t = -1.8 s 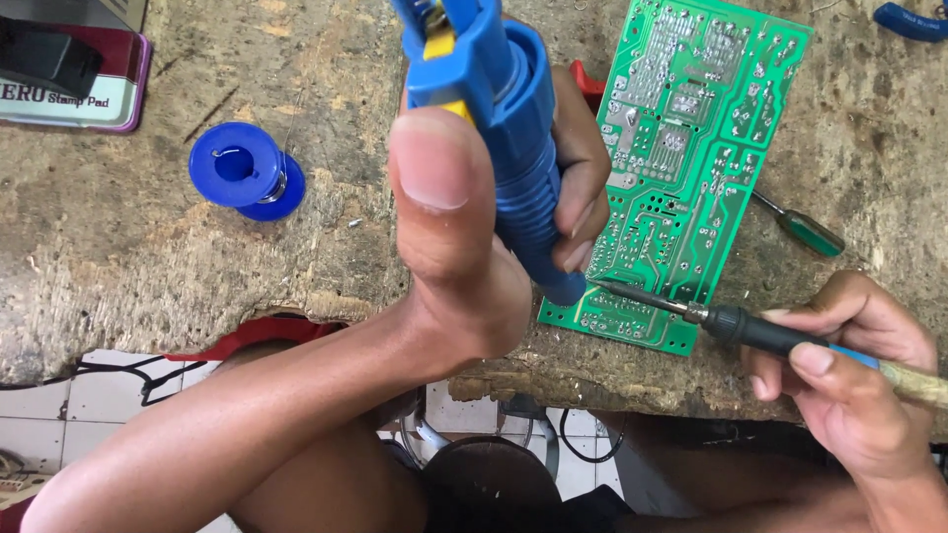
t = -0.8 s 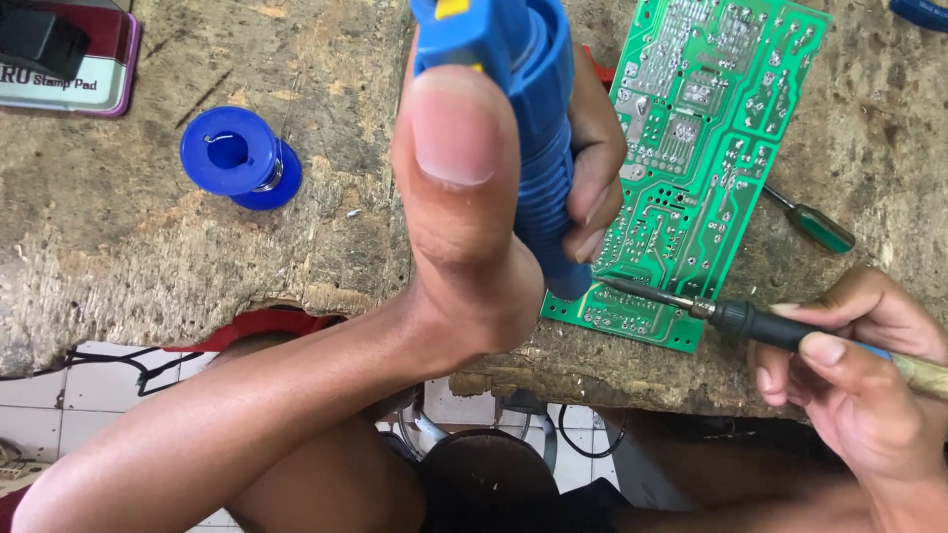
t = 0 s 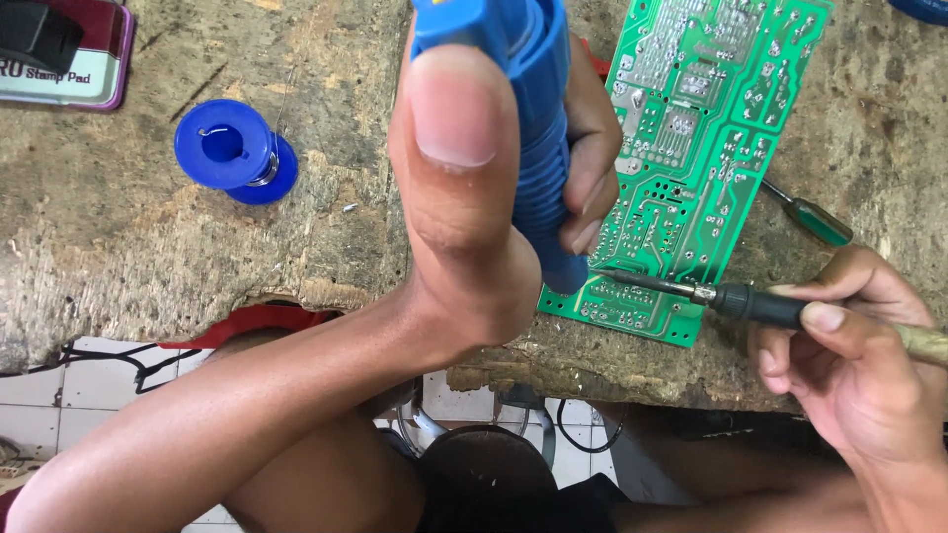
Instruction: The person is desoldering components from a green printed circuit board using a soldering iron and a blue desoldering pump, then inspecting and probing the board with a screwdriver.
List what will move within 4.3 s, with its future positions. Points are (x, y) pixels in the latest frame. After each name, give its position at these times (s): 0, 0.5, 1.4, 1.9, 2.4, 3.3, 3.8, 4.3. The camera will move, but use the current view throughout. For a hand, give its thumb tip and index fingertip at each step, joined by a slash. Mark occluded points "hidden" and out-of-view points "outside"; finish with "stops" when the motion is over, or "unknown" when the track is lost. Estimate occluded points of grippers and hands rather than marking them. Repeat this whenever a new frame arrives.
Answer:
blue desoldering pump: hidden (521, 115) hidden hidden (498, 104) hidden hidden outside
soldering iron: (770, 308) (766, 311) (763, 311) (761, 312) (760, 327) (762, 330) outside outside
right hand: (812, 314)/(804, 312) (807, 318)/(807, 316) (803, 319)/(801, 314) (800, 323)/(800, 318) (792, 341)/(794, 331) (794, 344)/(797, 336) outside outside

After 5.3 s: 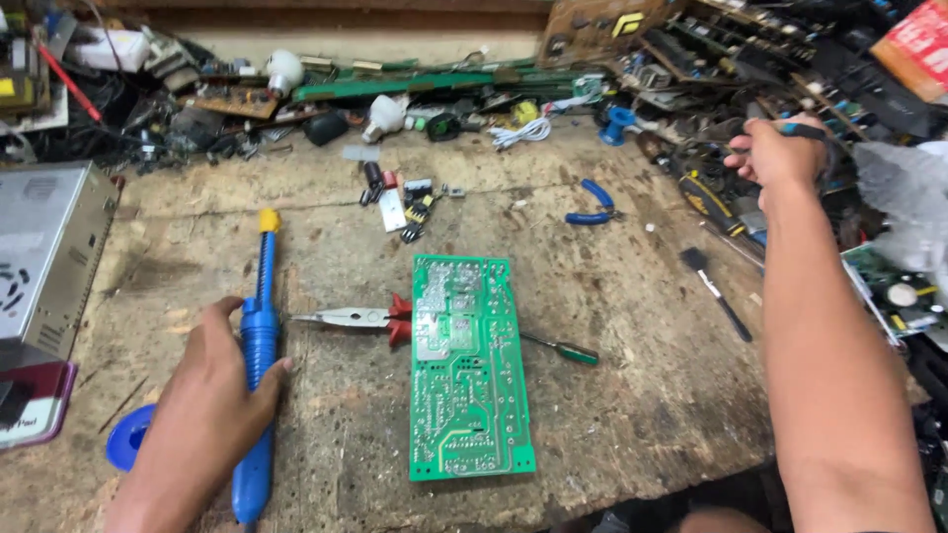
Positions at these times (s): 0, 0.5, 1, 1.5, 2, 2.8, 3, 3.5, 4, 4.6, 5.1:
green printed circuit board: (470, 363) (470, 363) (470, 363) (470, 363) (465, 354) (542, 343) (576, 339) (575, 349) (505, 350) stops
blue desoldering pump: (259, 348) (276, 342) (283, 349) stops
green-handled screwdriver: (558, 348) (558, 348) (558, 348) (552, 348) (606, 310) (601, 320) (638, 301) (637, 328) (588, 319) (621, 341) (630, 337)
left hand: (289, 361)/(244, 311) (317, 339)/(246, 289) (335, 369)/(298, 340) (402, 358)/(384, 342) (416, 342)/(408, 354) (495, 362)/(524, 317) (486, 372)/(497, 331) (475, 398)/(470, 365) (484, 425)/(472, 378) (484, 443)/(481, 402) (480, 404)/(482, 391)
right hand: (751, 122)/(747, 134) (574, 235)/(575, 216) (559, 409)/(509, 302) (556, 369)/(565, 356) (571, 330)/(572, 311) (557, 333)/(545, 314) (587, 320)/(591, 316) (611, 350)/(596, 330) (551, 348)/(542, 328) (588, 348)/(598, 350) (599, 342)/(602, 345)

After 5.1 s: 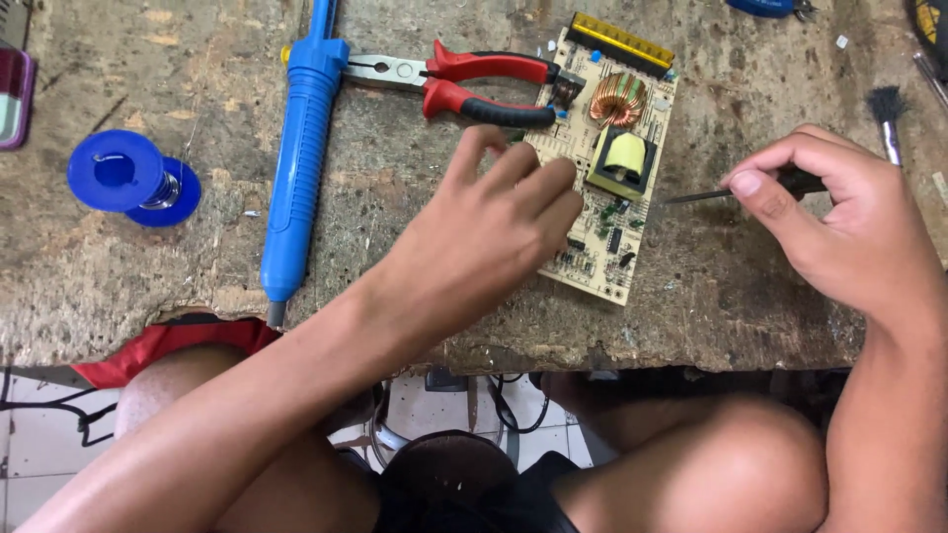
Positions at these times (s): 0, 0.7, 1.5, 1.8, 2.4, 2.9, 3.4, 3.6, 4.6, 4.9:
green printed circuit board: (604, 163) (615, 140) outside outside outside (676, 163) (670, 221) (645, 195) (525, 211) (524, 211)
green-handled screwdriver: (770, 185) (761, 212) (830, 149) (814, 138) (816, 136) (864, 108) (833, 156) (807, 155) (726, 119) (744, 245)
left hand: (549, 223)/(559, 206) (568, 164)/(562, 168) (546, 46)/(503, 59) outside/(422, 32) (474, 7)/(424, 30) (658, 227)/(630, 214) (674, 360)/(669, 348) (663, 353)/(659, 338) (534, 266)/(614, 221) (581, 270)/(593, 173)
right hand: (738, 178)/(736, 185) (671, 176)/(685, 156) (743, 88)/(755, 38) (728, 96)/(736, 64) (744, 92)/(746, 63) (834, 62)/(710, 111) (742, 162)/(728, 152) (725, 160)/(713, 119) (702, 124)/(670, 103) (735, 260)/(701, 230)

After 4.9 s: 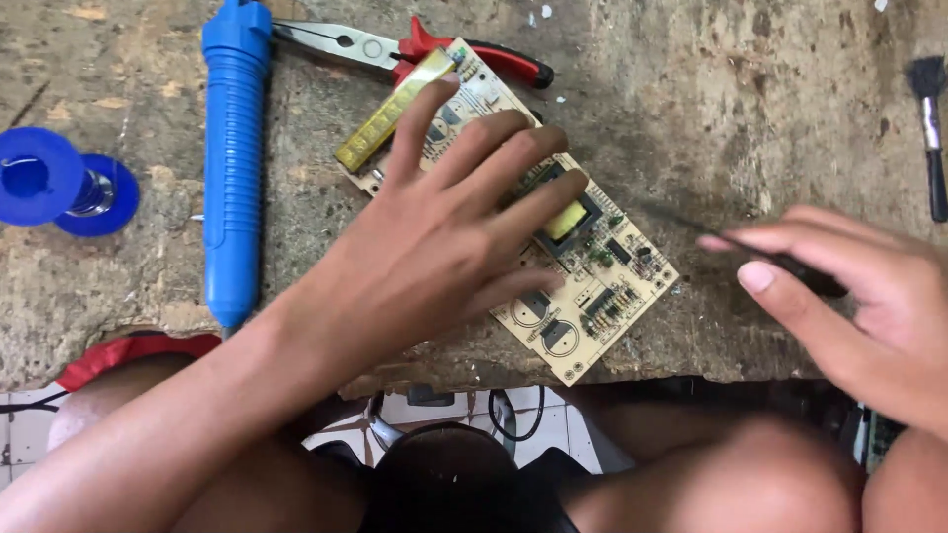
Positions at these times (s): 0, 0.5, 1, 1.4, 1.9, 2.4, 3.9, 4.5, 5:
green-handled screwdriver: (758, 255) (763, 315) (725, 319) (721, 319) (721, 321) (724, 331) (695, 321) (685, 315) (698, 320)
left hand: (567, 287)/(581, 173) (568, 316)/(584, 173) (562, 320)/(570, 160) (556, 323)/(565, 159) (549, 331)/(555, 166) (557, 335)/(555, 167) (549, 327)/(540, 163) (548, 322)/(536, 166) (539, 312)/(526, 153)
right hand: (747, 273)/(709, 234) (767, 320)/(727, 294) (743, 339)/(720, 310) (733, 317)/(719, 308) (720, 326)/(713, 315) (713, 329)/(712, 325) (687, 323)/(701, 331) (682, 315)/(695, 356) (681, 317)/(687, 316)

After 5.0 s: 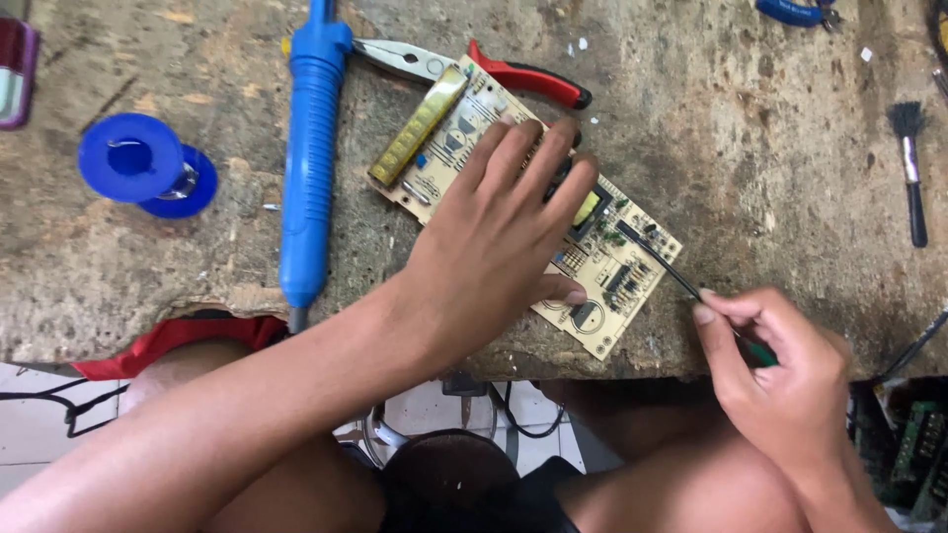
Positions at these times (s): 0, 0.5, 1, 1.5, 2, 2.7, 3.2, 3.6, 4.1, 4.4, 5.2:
green printed circuit board: (527, 204) (531, 205) (527, 202) (516, 161) (617, 138) (578, 223) (583, 216) (583, 216) (583, 216) (583, 216) (572, 212)
green-handled screwdriver: (718, 315) (738, 313) (758, 271) (719, 243) (902, 245) (787, 308) (759, 305) (747, 299) (737, 302) (735, 300) (745, 295)
left hand: (575, 304)/(580, 159) (543, 228)/(542, 131) (494, 216)/(508, 136) (520, 188)/(491, 117) (560, 143)/(592, 138) (586, 335)/(598, 189) (597, 319)/(637, 200) (593, 322)/(641, 179) (591, 322)/(638, 178) (588, 321)/(634, 178) (604, 319)/(641, 173)
right hand: (703, 313)/(709, 312) (719, 306)/(727, 301) (747, 286)/(754, 247) (671, 245)/(669, 178) (821, 205)/(860, 196) (743, 310)/(740, 301) (724, 303)/(728, 294) (716, 292)/(719, 290) (700, 298)/(713, 309) (698, 292)/(713, 302) (707, 289)/(721, 304)

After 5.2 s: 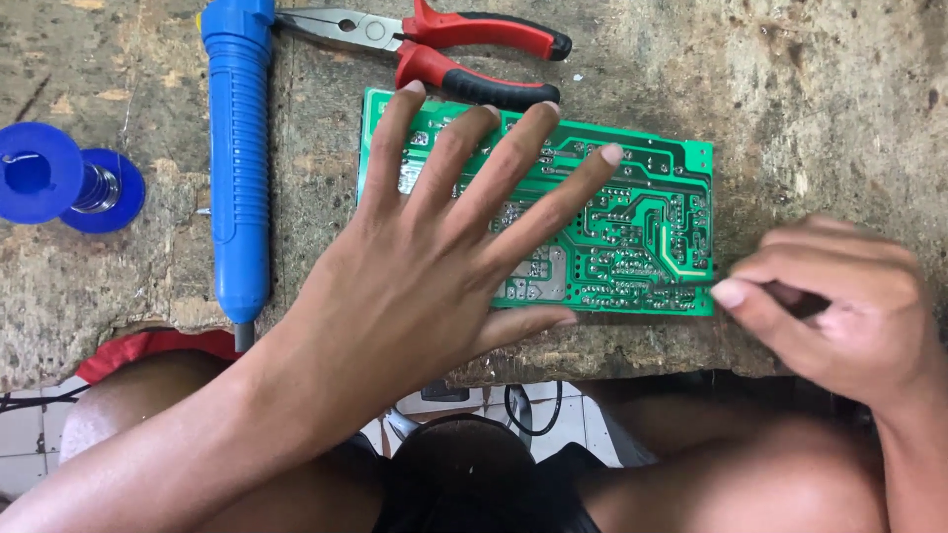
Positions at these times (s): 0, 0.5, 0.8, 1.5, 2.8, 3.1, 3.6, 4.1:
green-handled screwdriver: (763, 290) (752, 291) (765, 283) (771, 284) (762, 284) (766, 274) (787, 290) (788, 314)
left hand: (583, 331)/(614, 155) (577, 333)/(615, 166) (576, 333)/(606, 162) (575, 334)/(604, 167) (580, 327)/(594, 169) (575, 326)/(603, 171) (590, 345)/(611, 167) (587, 336)/(622, 170)
right hand: (716, 284)/(735, 300) (703, 280)/(729, 298) (721, 272)/(741, 291) (728, 272)/(746, 287) (731, 272)/(721, 269) (744, 264)/(740, 248) (736, 292)/(741, 278) (737, 318)/(754, 316)

